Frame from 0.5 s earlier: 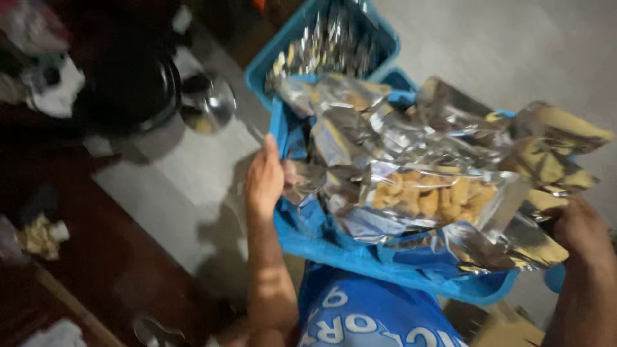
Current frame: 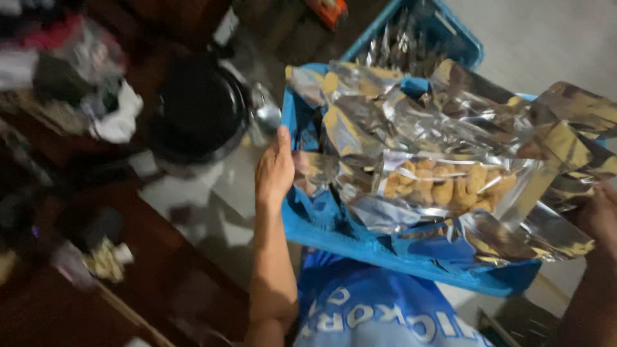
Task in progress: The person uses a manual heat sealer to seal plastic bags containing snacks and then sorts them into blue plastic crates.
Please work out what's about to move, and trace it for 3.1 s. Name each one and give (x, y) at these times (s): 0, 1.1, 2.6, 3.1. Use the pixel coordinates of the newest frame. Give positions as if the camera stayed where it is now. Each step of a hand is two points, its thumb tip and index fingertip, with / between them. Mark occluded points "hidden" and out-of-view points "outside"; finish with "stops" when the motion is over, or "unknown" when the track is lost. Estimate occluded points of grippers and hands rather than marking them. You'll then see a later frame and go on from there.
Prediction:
blue plastic crate full of foil snack bags: (424, 178) outside outside outside
left hand: (281, 133)/(286, 148) outside outside outside
right hand: (595, 179)/(563, 178) outside outside outside

